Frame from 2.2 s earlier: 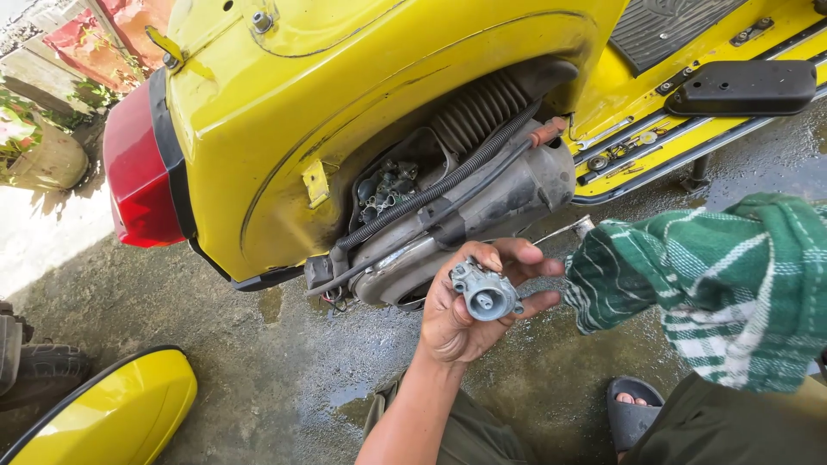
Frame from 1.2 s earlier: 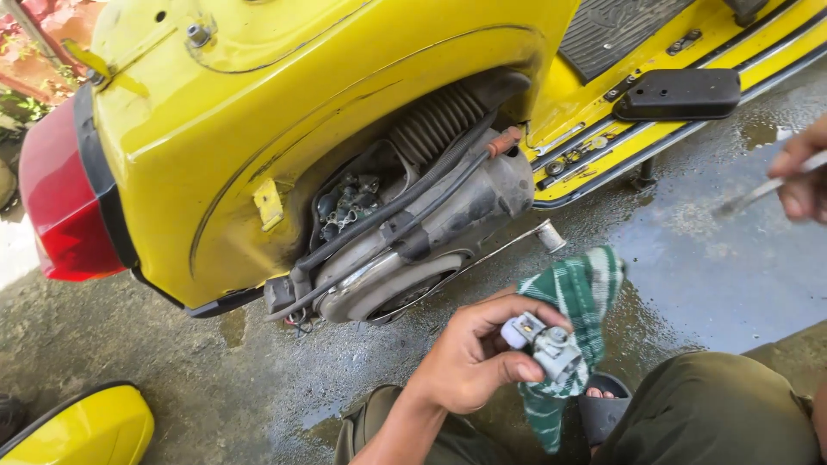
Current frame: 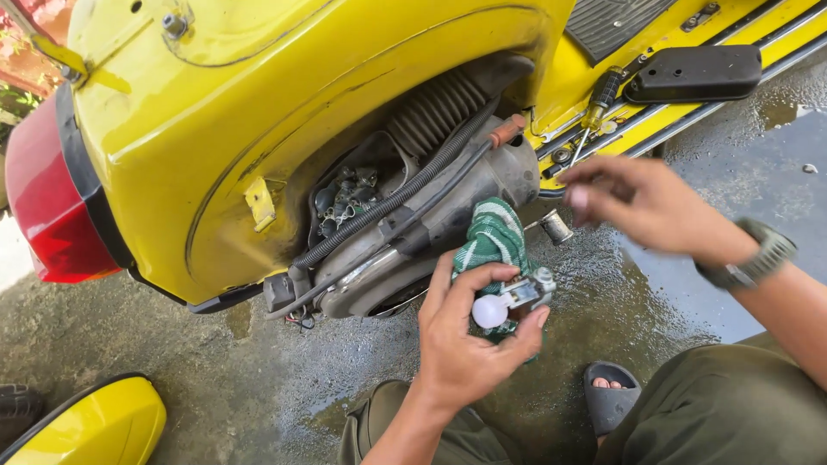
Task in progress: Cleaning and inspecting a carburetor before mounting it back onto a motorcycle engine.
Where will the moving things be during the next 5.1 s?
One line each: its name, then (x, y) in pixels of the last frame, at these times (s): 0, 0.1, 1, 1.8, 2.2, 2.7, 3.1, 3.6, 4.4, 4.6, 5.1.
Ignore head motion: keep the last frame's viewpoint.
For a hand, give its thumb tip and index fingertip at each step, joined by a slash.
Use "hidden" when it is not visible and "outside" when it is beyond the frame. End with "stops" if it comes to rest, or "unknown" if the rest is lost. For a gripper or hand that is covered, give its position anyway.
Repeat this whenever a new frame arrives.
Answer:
small metal carburetor cover with white float: (517, 296) (525, 294) (535, 268) (531, 282) (543, 278) (548, 270) (528, 296) (549, 300) (539, 296) (538, 290) (530, 289)
green and white checked cloth: (495, 252) (494, 250) (460, 281) (437, 342) (465, 323) (490, 296) (499, 312) (483, 314) (441, 320) (427, 306) (468, 318)
left hand: (540, 310)/(512, 274) (542, 306)/(514, 270) (449, 292)/(406, 239) (331, 318)/(386, 330) (414, 302)/(386, 289) (436, 322)/(454, 232) (473, 302)/(484, 286) (443, 278)/(486, 259) (363, 334)/(375, 329) (400, 309)/(372, 287) (495, 318)/(484, 286)
right hand: (577, 193)/(564, 182) (567, 274)/(531, 224) (555, 280)/(526, 247) (556, 289)/(531, 256) (568, 286)/(545, 252) (554, 294)/(529, 255) (538, 320)/(512, 282) (576, 307)/(552, 262) (574, 296)/(552, 280) (571, 290)/(548, 275) (557, 292)/(536, 274)

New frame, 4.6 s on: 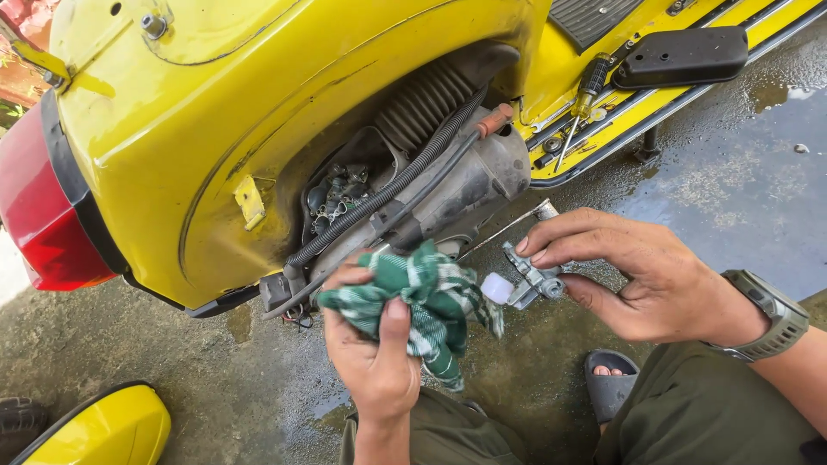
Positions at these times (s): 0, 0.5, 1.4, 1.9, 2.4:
small metal carburetor cover with white float: (529, 279) (521, 278) (515, 273) (519, 288) (537, 298)
green and white checked cloth: (420, 300) (459, 309) (421, 326) (459, 296) (495, 296)
left hand: (393, 303)/(364, 283) (486, 308)/(475, 277) (341, 318)/(381, 336) (441, 301)/(442, 280) (498, 318)/(477, 308)
right hand: (562, 277)/(538, 264) (548, 280)/(527, 263) (545, 277)/(526, 256) (539, 299)/(514, 268) (541, 309)/(527, 295)

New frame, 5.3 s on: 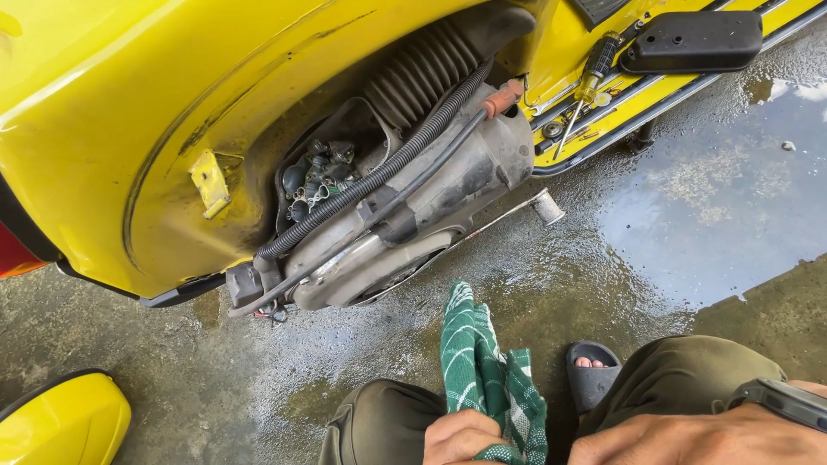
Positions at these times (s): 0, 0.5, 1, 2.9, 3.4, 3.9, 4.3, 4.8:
small metal carburetor cover with white float: hidden hidden outside hidden hidden hidden (515, 295) (512, 294)
green and white checked cloth: (488, 381) (484, 403) (476, 448) hidden hidden (467, 362) (455, 344) (455, 344)

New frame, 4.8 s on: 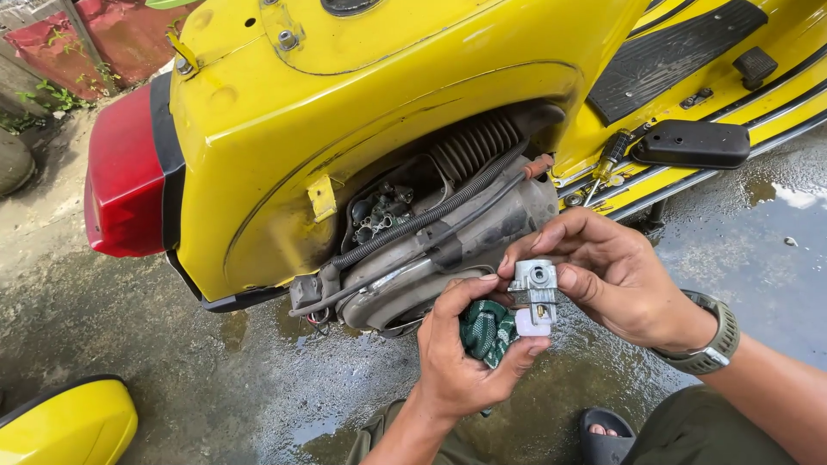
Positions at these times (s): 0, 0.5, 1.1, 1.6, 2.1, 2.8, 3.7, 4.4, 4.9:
small metal carburetor cover with white float: (535, 293) (530, 282) (528, 287) (505, 281) (490, 282) (579, 417) (532, 316) (541, 316) (544, 319)
green and white checked cloth: (487, 332) (505, 338) (509, 351) (476, 330) (463, 332) (471, 354) (472, 343) (422, 361) (391, 377)
left hand: (543, 345)/(490, 281) (551, 342)/(498, 286) (546, 339)/(500, 286) (508, 303)/(486, 288) (493, 296)/(471, 287) (492, 425)/(505, 404) (454, 326)/(457, 290) (410, 379)/(408, 373) (360, 412)/(305, 344)
right hand: (565, 279)/(539, 254) (554, 276)/(547, 252) (549, 279)/(546, 260) (530, 281)/(529, 260) (511, 313)/(504, 264) (623, 444)/(612, 412) (558, 331)/(555, 338) (563, 339)/(564, 336) (570, 337)/(572, 341)

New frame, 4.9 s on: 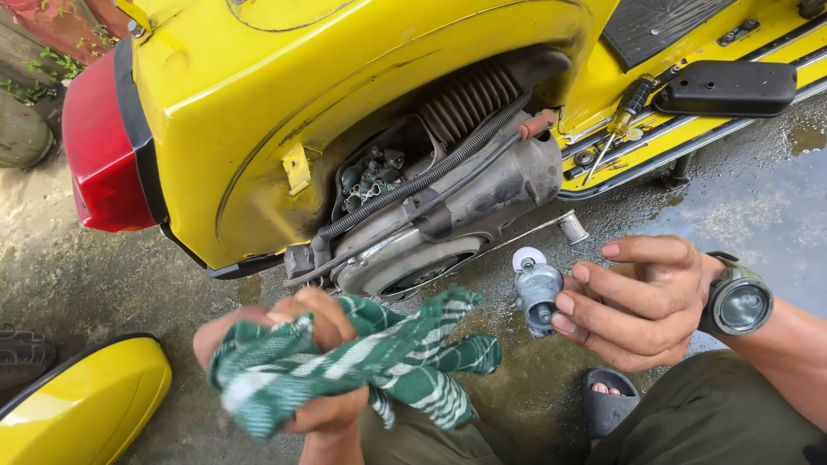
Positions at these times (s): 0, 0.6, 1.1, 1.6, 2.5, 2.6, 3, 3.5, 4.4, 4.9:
small metal carburetor cover with white float: (538, 292) (549, 309) (553, 397) (513, 293) (504, 322) (498, 323) (492, 331) (491, 333) (489, 326) (480, 323)
green and white checked cloth: (355, 362) (429, 330) (466, 317) (482, 282) (472, 288) (472, 292) (469, 306) (478, 315) (476, 309) (468, 303)
left hand: (311, 403)/(270, 326) (364, 310)/(357, 285) (453, 326)/(421, 267) (466, 274)/(495, 247) (476, 286)/(470, 258) (468, 286)/(471, 271) (457, 296)/(469, 290) (463, 302)/(479, 291) (461, 289)/(466, 279) (453, 287)/(459, 278)
right hand: (564, 310)/(566, 314) (579, 325)/(588, 332) (723, 390)/(738, 397) (536, 313)/(541, 312) (536, 325)/(525, 323) (533, 323)/(522, 319) (517, 337)/(518, 335) (510, 340)/(518, 340) (522, 288)/(510, 279) (526, 335)/(540, 331)

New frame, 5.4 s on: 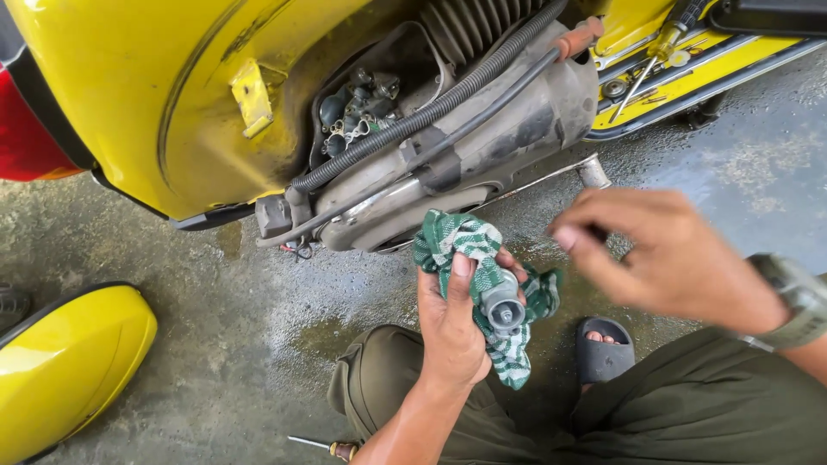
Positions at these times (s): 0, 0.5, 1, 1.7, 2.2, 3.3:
green and white checked cloth: (481, 274) (488, 269) (489, 268) (493, 272) (497, 273) (501, 281)
screwdriver with yellow and black handle: (664, 44) (664, 44) (669, 41) (721, 261) (680, 315) (653, 325)
left hand: (462, 260)/(474, 241) (464, 259)/(473, 251) (469, 253)/(476, 235) (483, 248)/(487, 242) (488, 250)/(493, 245) (495, 254)/(496, 246)
right hand: (572, 228)/(562, 227) (679, 77)/(675, 96) (630, 99)/(631, 111) (578, 303)/(593, 277) (553, 313)/(547, 304) (549, 323)/(534, 303)

